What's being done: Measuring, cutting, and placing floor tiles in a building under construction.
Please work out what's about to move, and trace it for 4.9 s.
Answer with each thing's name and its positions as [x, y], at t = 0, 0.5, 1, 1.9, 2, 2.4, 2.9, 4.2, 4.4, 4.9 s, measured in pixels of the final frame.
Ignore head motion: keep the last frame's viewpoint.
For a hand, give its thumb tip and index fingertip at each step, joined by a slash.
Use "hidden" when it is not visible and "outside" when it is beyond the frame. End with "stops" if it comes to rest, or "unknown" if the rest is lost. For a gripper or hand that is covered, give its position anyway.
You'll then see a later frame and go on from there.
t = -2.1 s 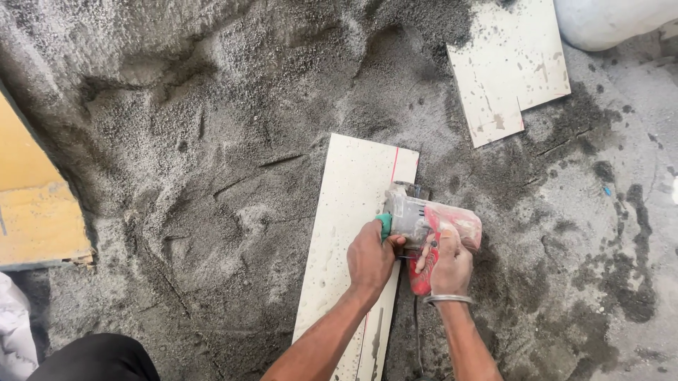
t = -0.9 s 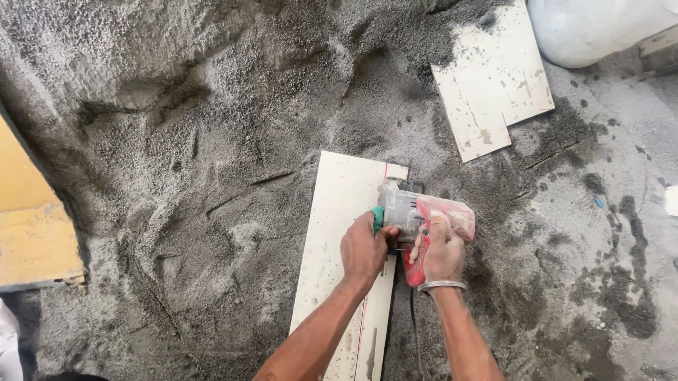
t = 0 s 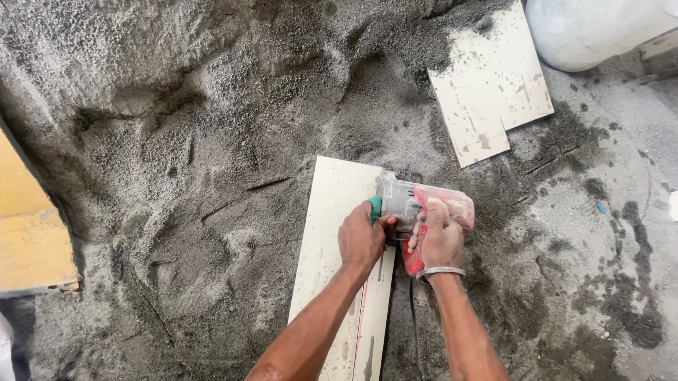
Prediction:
red handheld electric tile cutter: [425, 211] [426, 207] [425, 199] [428, 188] [427, 181] [425, 164] [462, 172] [609, 287] [608, 294] [574, 218]
green sponge: [375, 207] [378, 201] [378, 196] [381, 185] [381, 177] [380, 156] [317, 224] [336, 360] [384, 351] [456, 314]
left hand: [390, 212]/[380, 215] [397, 206]/[379, 213] [396, 201]/[383, 204] [396, 190]/[385, 194] [396, 184]/[384, 188] [394, 165]/[375, 159] [320, 217]/[315, 213] [352, 360]/[341, 333] [398, 353]/[379, 323] [420, 339]/[409, 312]
right hand: [436, 203]/[419, 220] [435, 197]/[421, 213] [438, 189]/[422, 206] [441, 178]/[427, 196] [439, 171]/[425, 188] [442, 145]/[427, 157] [487, 136]/[477, 147] outside/[657, 292] [654, 283]/[629, 285] [615, 198]/[610, 208]

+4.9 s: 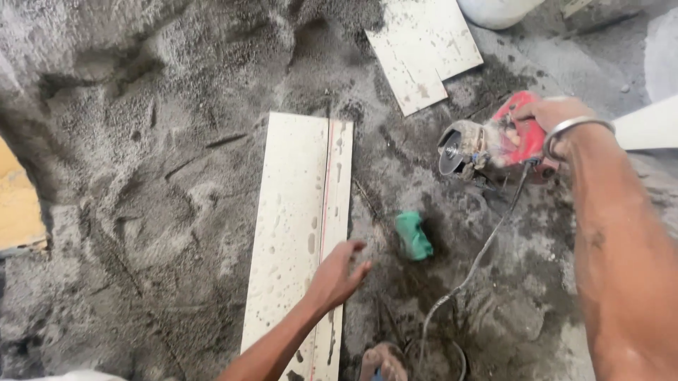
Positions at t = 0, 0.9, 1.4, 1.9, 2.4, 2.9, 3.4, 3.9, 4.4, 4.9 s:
red handheld electric tile cutter: [500, 143] [453, 105] stops
green sponge: [414, 235] [414, 235] [414, 235] [414, 235] [394, 247] [393, 246] [352, 153] [319, 191] outside [334, 145]
long white floor tile: [288, 241] [288, 241] [288, 241] [297, 241] [300, 244] [284, 243] [303, 263] [303, 249] [302, 250] [295, 258]
left hand: [369, 263]/[361, 245] [310, 295]/[308, 290] [266, 263]/[257, 260] [256, 286]/[250, 292] [264, 288]/[266, 299] [246, 292]/[247, 300] [261, 296]/[271, 309] [263, 293]/[271, 303] [257, 285]/[264, 299] [253, 295]/[264, 294]
right hand: [517, 105]/[518, 118] [449, 65]/[462, 66] [465, 61]/[475, 72] unknown

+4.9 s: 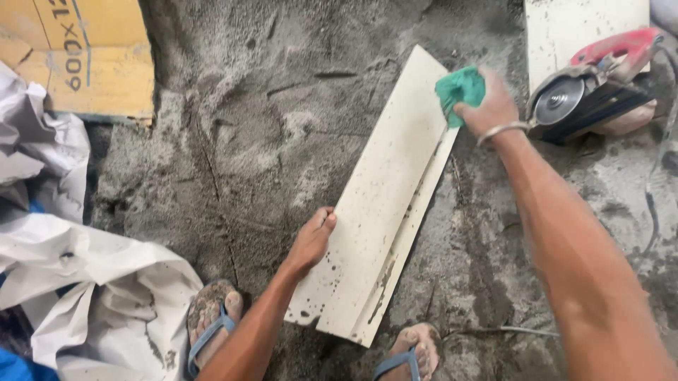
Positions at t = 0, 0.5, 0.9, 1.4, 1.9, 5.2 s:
green sponge: [460, 93] [367, 157] [301, 317] [387, 245] [463, 85] hidden
left hand: [332, 214]/[337, 218] [317, 202]/[331, 211] [315, 192]/[330, 204] [342, 197]/[343, 207] [325, 209]/[324, 212] unknown
right hand: [452, 112]/[473, 75] [362, 166]/[366, 151] [318, 324]/[308, 297] [394, 266]/[387, 225] [472, 94]/[487, 59] unknown

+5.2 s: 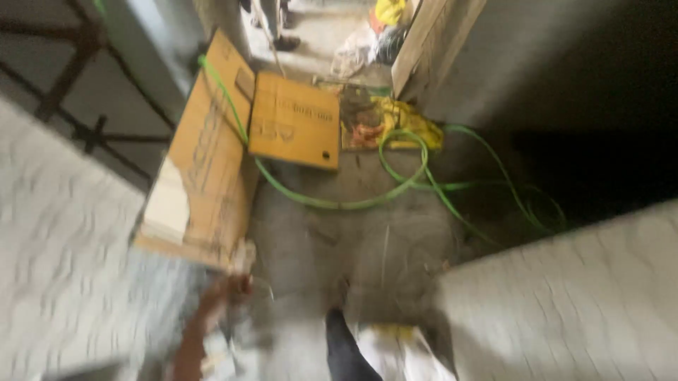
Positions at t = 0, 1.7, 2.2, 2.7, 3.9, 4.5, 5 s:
left hand: [239, 288]/[246, 292] outside outside outside outside outside outside

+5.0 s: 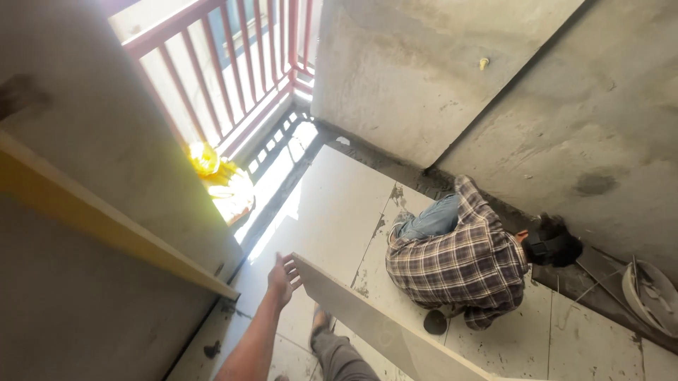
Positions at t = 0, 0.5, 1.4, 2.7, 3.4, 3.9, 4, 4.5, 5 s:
long white floor tile: [387, 333] [381, 217] [345, 120] [360, 153] [358, 151] [357, 151] [357, 152] [358, 152] [362, 154]
left hand: [272, 260]/[290, 259] [274, 160]/[273, 165] [297, 92]/[294, 97] [324, 132]/[322, 133] stops

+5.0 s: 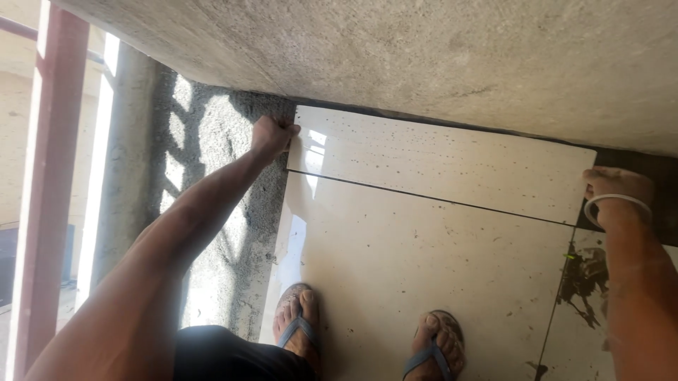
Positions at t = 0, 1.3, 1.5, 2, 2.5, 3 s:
long white floor tile: [439, 162] [438, 160] [438, 159] [438, 159] [437, 159] [416, 156]

